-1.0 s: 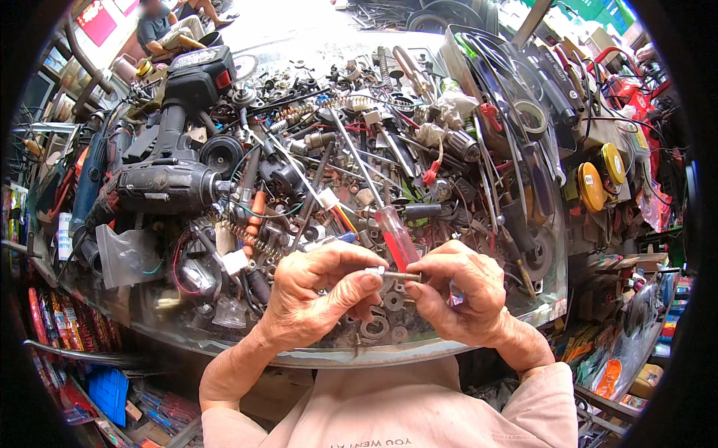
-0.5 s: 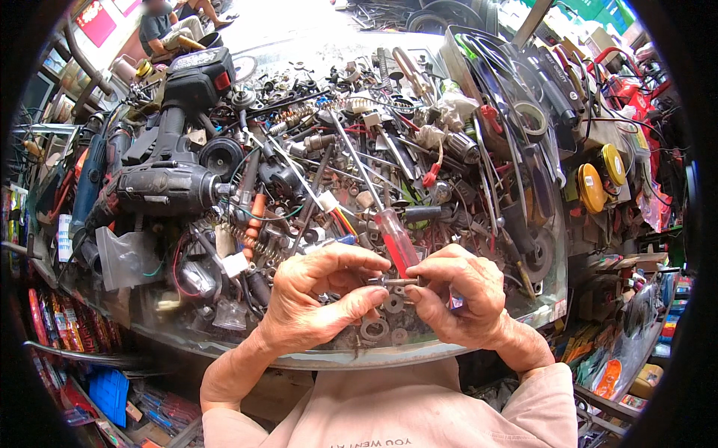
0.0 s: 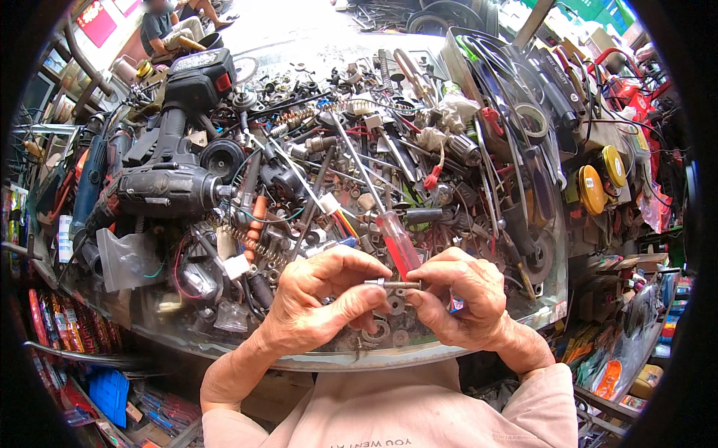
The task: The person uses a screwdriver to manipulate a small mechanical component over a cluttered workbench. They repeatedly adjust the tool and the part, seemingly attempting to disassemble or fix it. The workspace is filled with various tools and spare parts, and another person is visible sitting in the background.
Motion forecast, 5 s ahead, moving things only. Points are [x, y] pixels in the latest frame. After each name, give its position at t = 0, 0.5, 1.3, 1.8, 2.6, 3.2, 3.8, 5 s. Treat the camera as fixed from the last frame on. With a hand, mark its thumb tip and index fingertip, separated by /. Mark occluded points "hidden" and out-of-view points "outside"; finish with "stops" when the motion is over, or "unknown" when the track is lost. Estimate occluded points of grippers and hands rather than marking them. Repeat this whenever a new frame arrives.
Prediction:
small metal shaft with pale blue-white end: [394, 284] [394, 287] [388, 282] [392, 285] [388, 281] [373, 280] [358, 264] [368, 266]
left hand: [377, 288]/[384, 271] [381, 302]/[386, 270] [373, 285]/[374, 266] [376, 292]/[379, 267] [370, 286]/[372, 262] [355, 274]/[360, 260] [333, 255]/[344, 242] [341, 253]/[351, 244]
right hand: [409, 298]/[417, 273] [411, 302]/[418, 277] [407, 309]/[418, 275] [414, 301]/[421, 267] [400, 298]/[415, 264] [390, 304]/[404, 285] [374, 285]/[393, 259] [368, 294]/[391, 264]

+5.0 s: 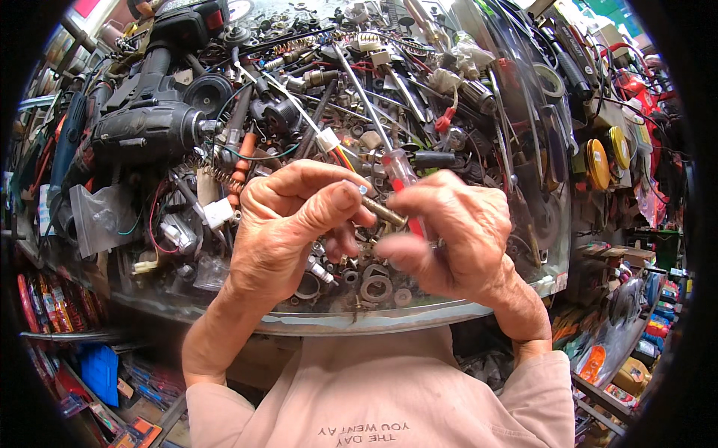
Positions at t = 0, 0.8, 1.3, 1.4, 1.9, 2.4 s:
left hand: [347, 190]/[358, 181] [339, 188]/[356, 184] [339, 188]/[355, 179] [347, 190]/[360, 183] [361, 205]/[370, 195] [355, 202]/[365, 197]

